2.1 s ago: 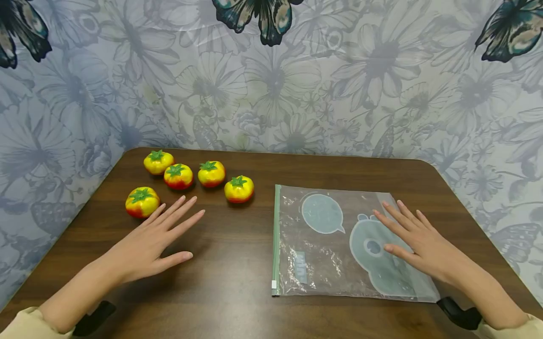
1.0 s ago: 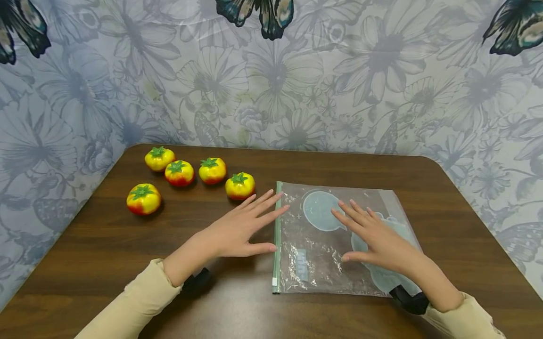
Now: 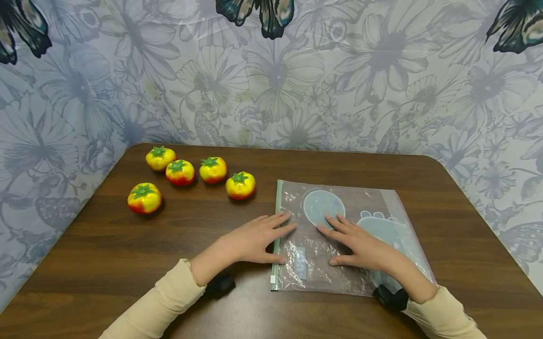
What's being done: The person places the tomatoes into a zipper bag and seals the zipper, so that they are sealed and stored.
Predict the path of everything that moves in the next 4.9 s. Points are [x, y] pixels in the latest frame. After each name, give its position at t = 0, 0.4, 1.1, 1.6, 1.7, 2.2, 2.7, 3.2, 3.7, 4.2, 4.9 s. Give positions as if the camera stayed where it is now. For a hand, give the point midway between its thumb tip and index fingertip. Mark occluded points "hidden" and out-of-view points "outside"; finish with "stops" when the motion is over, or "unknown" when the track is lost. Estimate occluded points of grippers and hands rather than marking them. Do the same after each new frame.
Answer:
left hand: [291, 245] [288, 247] [284, 243] [281, 241] [279, 240] [277, 240] [273, 248] [269, 267] [278, 251] [290, 249] [285, 252]
right hand: [324, 246] [324, 247] [329, 237] [330, 237] [330, 238] [330, 237] [330, 237] [329, 237] [329, 237] [330, 237] [278, 209]

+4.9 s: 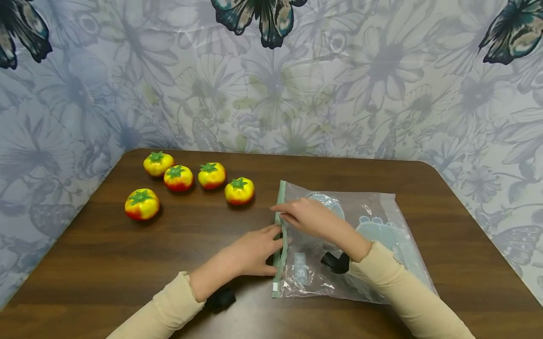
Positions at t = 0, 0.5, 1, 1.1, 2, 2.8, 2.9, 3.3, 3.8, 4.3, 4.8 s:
left hand: [284, 258] [283, 259] [285, 257] [285, 257] [287, 255] [289, 249] [288, 245] [263, 215] [231, 192] [238, 193] [243, 188]
right hand: [277, 215] [279, 224] [287, 221] [289, 220] [315, 228] [318, 224] stops

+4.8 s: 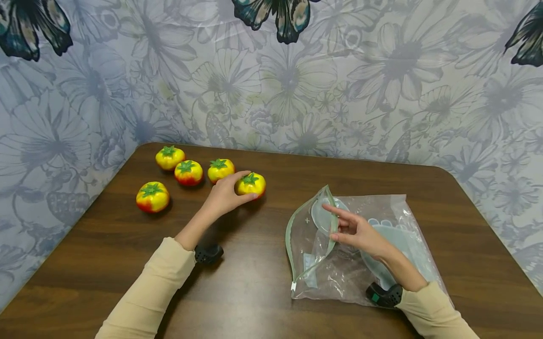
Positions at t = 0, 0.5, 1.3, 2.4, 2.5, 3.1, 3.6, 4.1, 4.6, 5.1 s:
clear zipper bag with green zip: [361, 249] [362, 248] [363, 244] [364, 248] [365, 248] [377, 255] [378, 253] stops
yellow-red tomato: [251, 186] [271, 192] [306, 219] [304, 234] [305, 235] [318, 237] [320, 235] [323, 232] [324, 232] [333, 237]
left hand: [253, 184] [271, 191] [309, 220] [307, 236] [308, 236] [322, 239] [324, 235] [322, 233] [314, 231] [322, 237]
right hand: [329, 222] [328, 222] [329, 219] [327, 221] [327, 220] [328, 215] [331, 211] [329, 206] stops

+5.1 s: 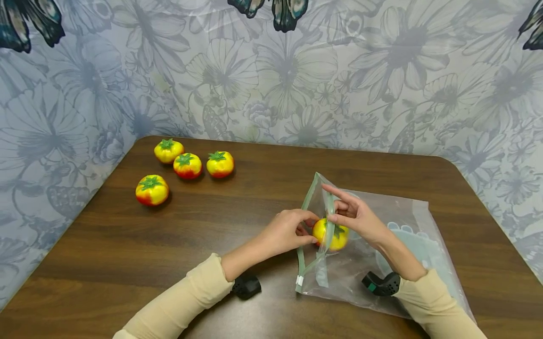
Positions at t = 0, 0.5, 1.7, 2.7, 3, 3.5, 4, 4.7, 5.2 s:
yellow-red tomato: [221, 165] [221, 165] [221, 165] [223, 165] [226, 168] [241, 176] [271, 198] [296, 222] [304, 235]
left hand: [319, 234] [327, 238] [232, 157] [222, 162] [225, 165] [240, 177] [270, 199] [293, 223] [303, 234]

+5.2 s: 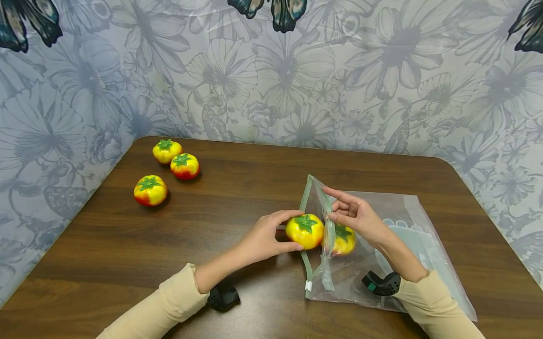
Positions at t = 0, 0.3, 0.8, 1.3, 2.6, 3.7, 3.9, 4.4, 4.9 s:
yellow-red tomato: [339, 239] [341, 239] [348, 241] [352, 242] [367, 251] [372, 253] stops
yellow-red tomato: [305, 232] [306, 235] [310, 238] [314, 237] [331, 246] [342, 256] stops
left hand: [303, 232] [305, 235] [310, 237] [307, 233] [318, 243] [324, 250] [319, 249] [287, 238] [223, 207]

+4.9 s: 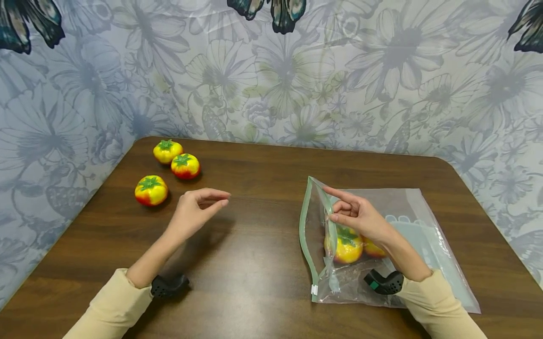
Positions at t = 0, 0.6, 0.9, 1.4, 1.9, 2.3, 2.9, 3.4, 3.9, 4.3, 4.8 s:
clear zipper bag with green zip: [377, 245] [377, 244] [376, 244] [376, 245] [376, 244] [377, 244] [377, 244] [377, 244] [375, 251] [377, 257] [380, 259]
yellow-red tomato: [151, 190] [151, 190] [151, 190] [151, 190] [157, 192] [162, 192] [177, 189] [196, 190] [230, 201] [258, 215] [296, 236]
left hand: [226, 199] [156, 174] [140, 175] [136, 182] [146, 183] [153, 183] [168, 179] [187, 181] [223, 192] [253, 205] [293, 225]

